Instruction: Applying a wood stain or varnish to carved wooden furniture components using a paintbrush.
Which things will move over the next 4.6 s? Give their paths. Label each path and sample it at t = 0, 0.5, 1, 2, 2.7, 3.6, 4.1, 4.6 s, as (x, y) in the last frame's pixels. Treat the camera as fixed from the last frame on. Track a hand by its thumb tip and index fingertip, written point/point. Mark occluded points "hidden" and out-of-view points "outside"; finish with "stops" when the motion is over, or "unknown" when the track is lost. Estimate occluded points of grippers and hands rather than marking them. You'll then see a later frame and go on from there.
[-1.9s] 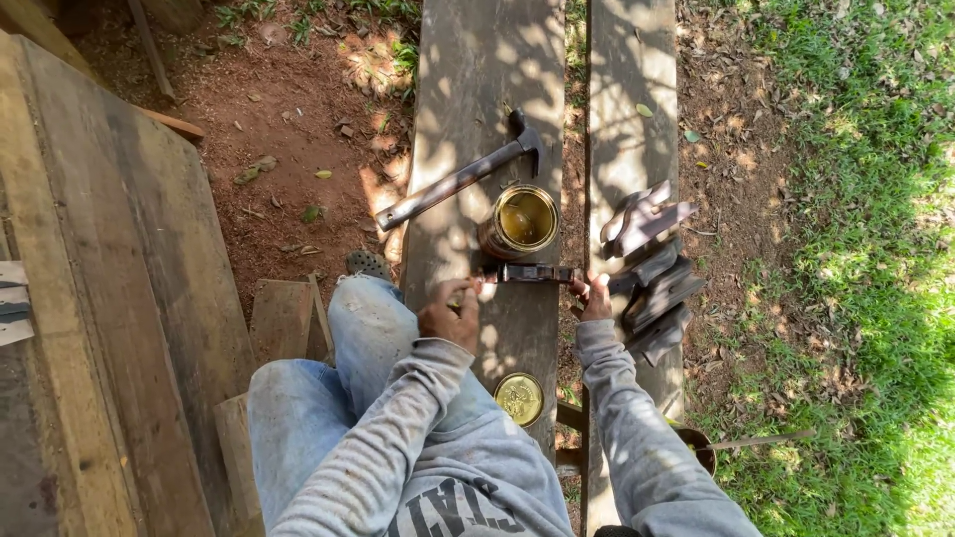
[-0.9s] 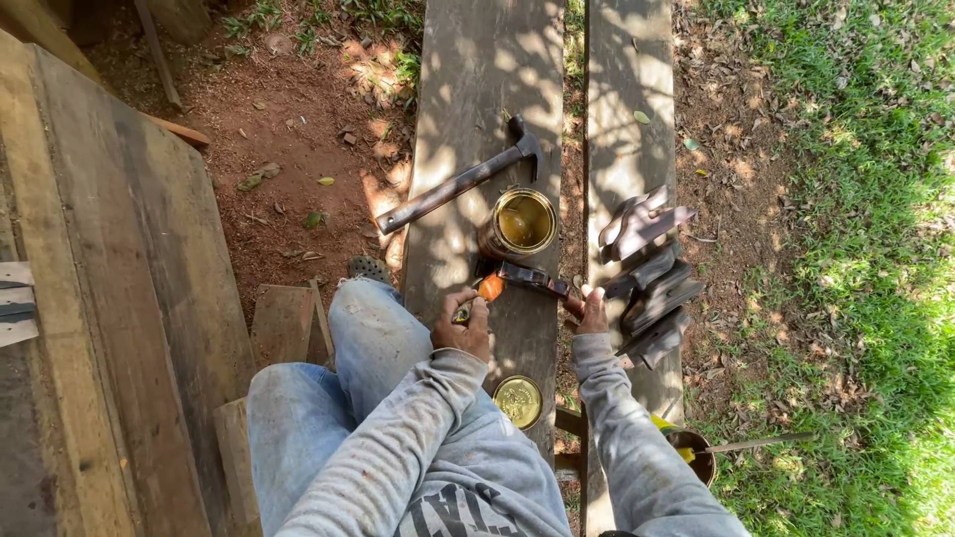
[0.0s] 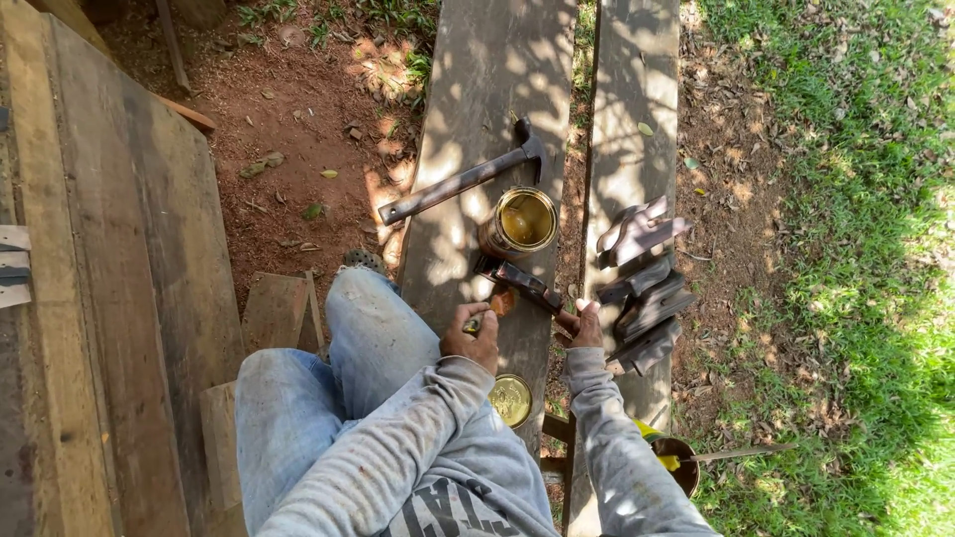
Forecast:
paintbrush with orange handle: (491, 310) (483, 303) (458, 294) (473, 347) (483, 347) (500, 323) (473, 309) (449, 299)
dark carved wooden piece: (531, 288) (530, 287) (526, 284) (527, 334) (525, 331) (531, 319) (516, 305) (514, 306)
left hand: (493, 315)/(488, 308) (484, 301)/(480, 298) (457, 293)/(454, 288) (474, 353)/(477, 348) (487, 362)/(485, 351) (502, 331)/(503, 322) (479, 313)/(479, 307) (449, 298)/(445, 290)
right hand: (600, 301)/(578, 301) (598, 298)/(576, 299) (598, 292)/(580, 290) (571, 303)/(577, 285) (569, 303)/(573, 292) (565, 293)/(571, 298) (558, 289)/(558, 292) (559, 286)/(558, 297)

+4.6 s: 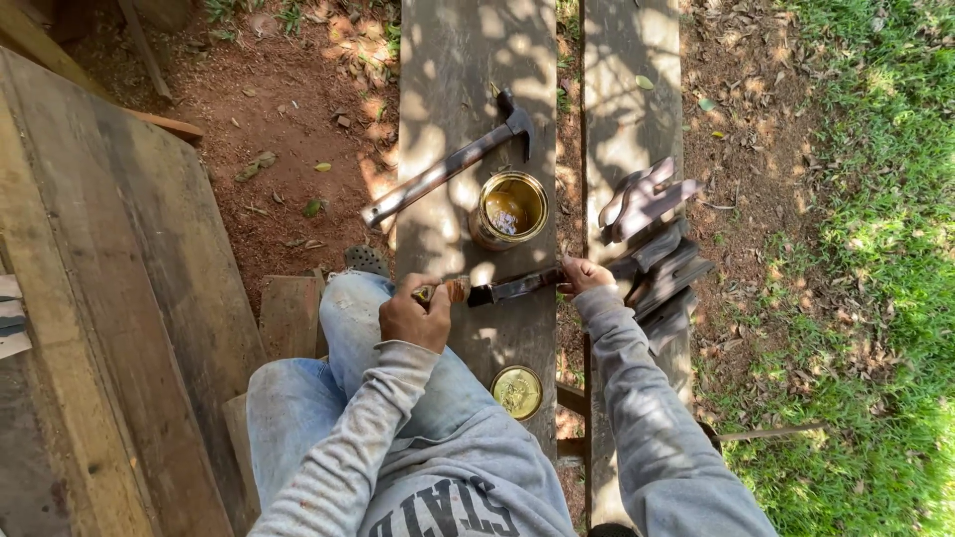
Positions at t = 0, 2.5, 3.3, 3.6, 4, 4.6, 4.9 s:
paintbrush with orange handle: (443, 291) (324, 339) (164, 398) (170, 399) (110, 413) (103, 430) (147, 437)
dark carved wooden piece: hidden (425, 338) (286, 334) (283, 330) (283, 356) (287, 369) (282, 361)
left hand: (443, 290)/(438, 282) (213, 310)/(234, 312) (155, 389)/(154, 398) (171, 385)/(159, 396) (117, 387)/(107, 400) (95, 423)/(90, 437) (154, 424)/(147, 434)
right hand: (565, 257)/(565, 269) (443, 406)/(439, 335) (326, 354)/(303, 323) (327, 357)/(302, 325) (326, 367)/(316, 343) (318, 386)/(312, 362) (316, 381)/(312, 365)

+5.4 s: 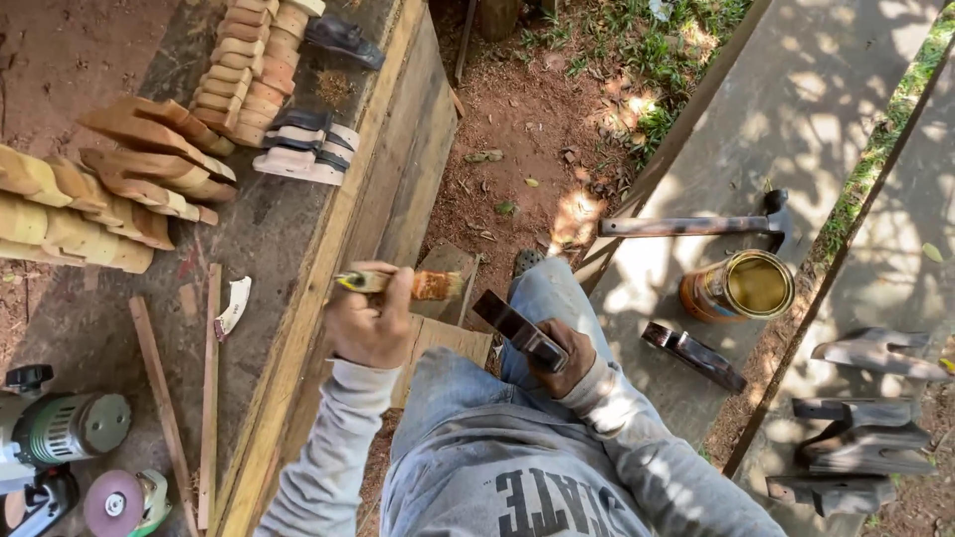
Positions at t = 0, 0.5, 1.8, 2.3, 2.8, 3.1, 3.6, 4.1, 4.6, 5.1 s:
paintbrush with orange handle: (406, 283) (443, 307) (478, 310) (478, 333) (471, 320) (473, 320) (417, 269) (434, 270) (444, 287) (425, 289)
dark carved wooden piece: (519, 331) (524, 340) (524, 306) (512, 313) (487, 335) (490, 334) (487, 329) (490, 324) (487, 321) (491, 313)
left hand: (415, 274)/(409, 284) (447, 279)/(429, 298) (491, 323)/(495, 333) (488, 325)/(485, 326) (482, 311)/(475, 310) (478, 322)/(468, 314) (433, 273)/(422, 270) (446, 273)/(436, 273) (458, 275)/(444, 276) (440, 284)/(424, 290)
right hand: (530, 354)/(533, 341) (526, 362)/(531, 346) (524, 355)/(543, 352) (518, 355)/(520, 325) (508, 366)/(510, 322) (508, 365)/(513, 325) (509, 371)/(517, 326) (512, 364)/(513, 318) (513, 357)/(521, 320) (510, 356)/(521, 317)

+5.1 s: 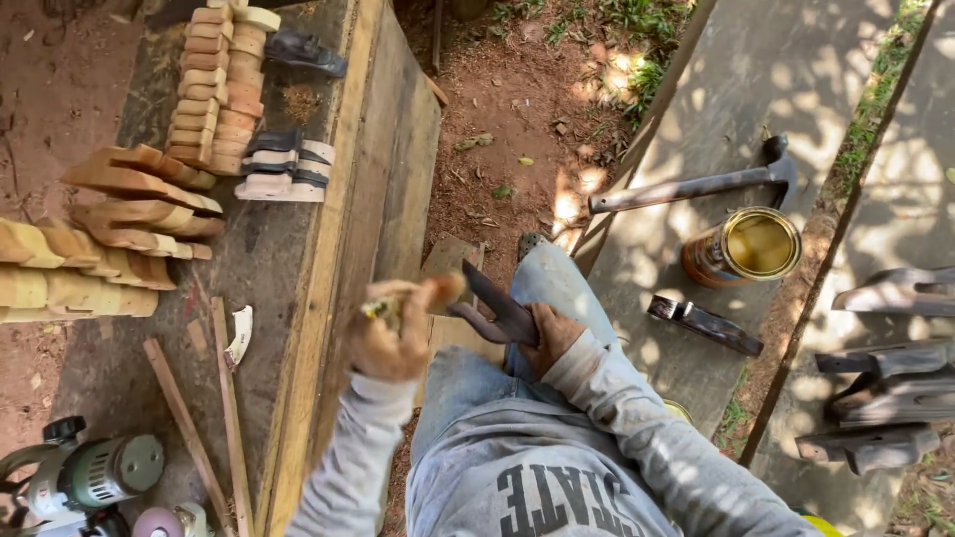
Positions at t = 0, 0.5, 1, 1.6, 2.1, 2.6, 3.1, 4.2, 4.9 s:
paintbrush with orange handle: (418, 297) (461, 324) (432, 301) (513, 258) (764, 279) (760, 263) (764, 258) (765, 268) (734, 234)
dark carved wooden piece: (497, 309) (504, 306) (508, 305) (518, 291) (524, 290) (514, 274) hidden hidden hidden
left hand: (432, 289)/(418, 297) (467, 310)/(453, 314) (441, 296)/(435, 300) (519, 257)/(508, 255) (757, 286)/(761, 274) (767, 265)/(755, 259) (772, 256)/(756, 252) (764, 259)/(762, 257) (679, 200)/(688, 220)
right hand: (521, 349)/(528, 310) (524, 345)/(528, 306) (523, 346)/(525, 314) (518, 329)/(531, 309) (529, 270)/(542, 254) (515, 324)/(518, 296) (525, 376)/(515, 340) (535, 341)/(543, 326) (559, 346)/(572, 334)

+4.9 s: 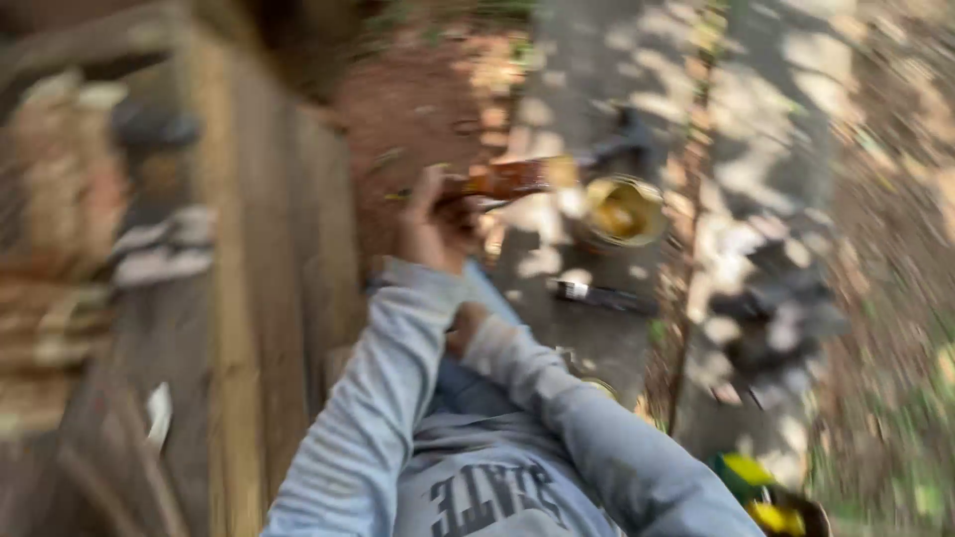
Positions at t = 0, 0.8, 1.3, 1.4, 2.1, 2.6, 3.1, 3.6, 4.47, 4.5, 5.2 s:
paintbrush with orange handle: (492, 180) (257, 352) (305, 347) (298, 341) (300, 341) (262, 337) (271, 325) (203, 316) (260, 355) (264, 352) (270, 327)
dark carved wooden piece: hidden (398, 268) (373, 274) (369, 277) (384, 268) (385, 274) (400, 278) (385, 280) (382, 282) (382, 285) (350, 300)
left hand: (426, 167)/(449, 181) (259, 343)/(258, 342) (301, 339)/(301, 337) (292, 335)/(296, 333) (292, 335)/(294, 338) (270, 324)/(277, 330) (269, 316)/(272, 321) (206, 305)/(222, 314) (237, 339)/(249, 353) (242, 337)/(252, 351) (262, 317)/(275, 332)
right hand: (438, 332)/(451, 314) (428, 308)/(431, 280) (413, 312)/(413, 301) (408, 309)/(411, 303) (409, 305)/(415, 278) (413, 313)/(409, 267) (422, 312)/(413, 264) (423, 315)/(409, 268) (418, 311)/(394, 266) (417, 310)/(392, 267) (399, 313)/(371, 297)

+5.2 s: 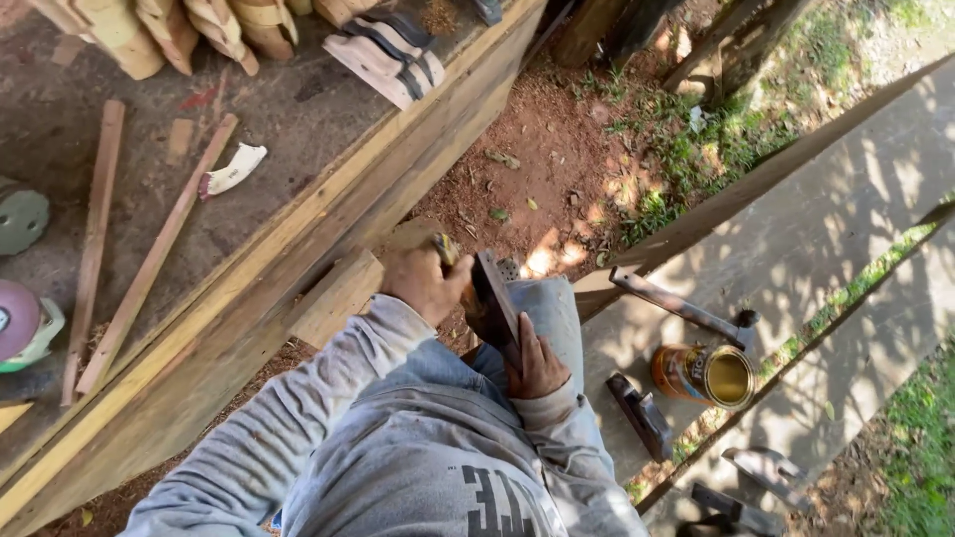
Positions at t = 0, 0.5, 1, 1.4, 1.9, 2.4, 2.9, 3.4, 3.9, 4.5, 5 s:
paintbrush with orange handle: (455, 268) (424, 235) (431, 280) (426, 264) (460, 289) (468, 277) (473, 279) (432, 266) (441, 269) (443, 261) (484, 388)
dark carved wooden piece: (494, 307) (496, 310) (522, 317) (518, 331) (517, 331) (517, 329) (521, 336) (523, 348) (528, 352) (552, 347) (540, 356)
left hand: (467, 260)/(447, 273) (440, 230)/(421, 242) (422, 291)/(418, 274) (436, 283)/(431, 269) (469, 292)/(463, 284) (479, 274)/(469, 280) (487, 274)/(467, 278) (412, 241)/(418, 254) (419, 245)/(422, 257) (419, 246)/(426, 252) (481, 357)/(489, 370)
right hand: (513, 352)/(514, 323) (512, 353)/(523, 321) (563, 338)/(531, 367) (561, 350)/(539, 387) (558, 351)/(533, 386) (559, 346)/(529, 380) (558, 351)/(531, 381) (581, 378)/(535, 393) (582, 385)/(539, 370) (593, 376)/(561, 382) (566, 375)/(538, 414)

